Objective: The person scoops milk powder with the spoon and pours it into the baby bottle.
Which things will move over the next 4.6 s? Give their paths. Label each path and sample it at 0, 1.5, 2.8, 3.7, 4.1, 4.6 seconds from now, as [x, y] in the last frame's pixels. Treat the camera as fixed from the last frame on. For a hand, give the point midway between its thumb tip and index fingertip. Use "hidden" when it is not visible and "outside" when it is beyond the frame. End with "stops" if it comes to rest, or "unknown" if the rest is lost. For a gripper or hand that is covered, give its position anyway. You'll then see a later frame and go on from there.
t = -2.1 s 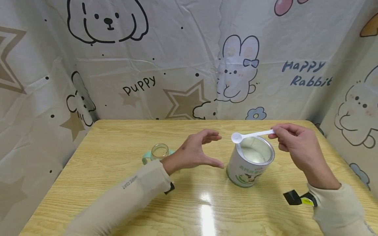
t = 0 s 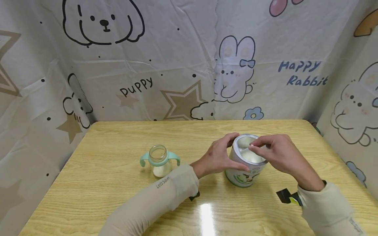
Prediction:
white plastic measuring spoon: [249, 149] [260, 145] [263, 137] [251, 133] [243, 131] [232, 128]
left hand: [244, 151] [243, 151] [221, 143] [204, 141] [197, 139] [186, 137]
right hand: [249, 147] [274, 138] [279, 131] [268, 128] [259, 125] [248, 122]

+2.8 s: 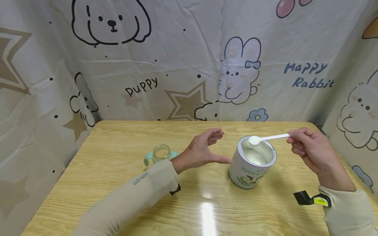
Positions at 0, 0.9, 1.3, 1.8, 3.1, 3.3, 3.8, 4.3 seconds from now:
white plastic measuring spoon: [268, 138] [255, 134] [248, 132] [237, 129] [207, 130] [202, 130] [188, 134] [178, 137]
left hand: [225, 144] [208, 141] [201, 139] [190, 138] [166, 141] [165, 144] [162, 148] [162, 152]
right hand: [285, 133] [273, 129] [264, 126] [253, 123] [225, 123] [220, 123] [206, 127] [194, 131]

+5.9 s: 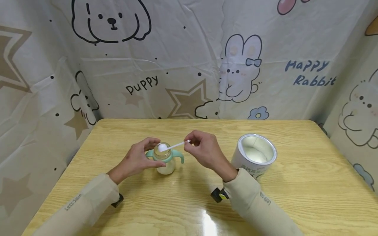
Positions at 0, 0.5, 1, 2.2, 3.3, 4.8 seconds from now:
white plastic measuring spoon: [173, 146] [177, 140] [188, 135] [232, 130] [257, 134] [251, 150]
left hand: [164, 152] [165, 149] [171, 144] [200, 140] [221, 145] [248, 150]
right hand: [186, 143] [193, 135] [204, 131] [250, 126] [276, 130] [252, 147]

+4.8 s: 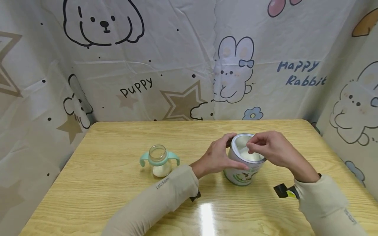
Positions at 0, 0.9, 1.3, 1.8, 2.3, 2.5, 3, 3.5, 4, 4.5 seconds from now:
white plastic measuring spoon: [245, 149] [254, 143] [257, 144] [259, 142] [258, 137] [256, 135] [250, 132] [238, 131] [229, 129] [219, 129]
left hand: [242, 150] [242, 150] [242, 150] [240, 150] [228, 147] [224, 147] [215, 144] [203, 142] [194, 139] [181, 138]
right hand: [246, 147] [269, 138] [272, 139] [275, 137] [275, 131] [272, 130] [265, 126] [255, 123] [245, 122] [236, 122]

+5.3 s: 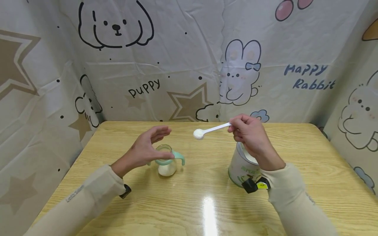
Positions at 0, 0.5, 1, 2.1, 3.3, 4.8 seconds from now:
white plastic measuring spoon: [210, 130] [202, 131] [190, 134] [174, 142] [174, 148] [190, 138]
left hand: [172, 141] [166, 144] [164, 147] [167, 152] [167, 152] [176, 144]
right hand: [228, 122] [219, 124] [207, 127] [188, 136] [188, 143] [206, 131]

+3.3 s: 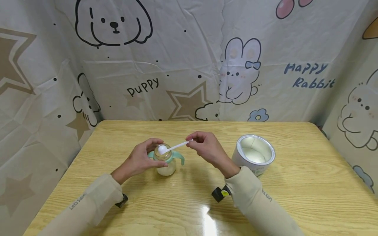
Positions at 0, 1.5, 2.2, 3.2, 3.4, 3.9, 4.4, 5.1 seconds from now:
white plastic measuring spoon: [174, 147] [190, 137] [212, 134] [243, 135] [247, 136] [254, 139] [261, 141] [256, 148]
left hand: [166, 152] [175, 143] [187, 142] [208, 145] [214, 147] [222, 149] [231, 151] [246, 151]
right hand: [188, 142] [206, 130] [228, 127] [258, 128] [262, 129] [269, 131] [275, 132] [263, 142]

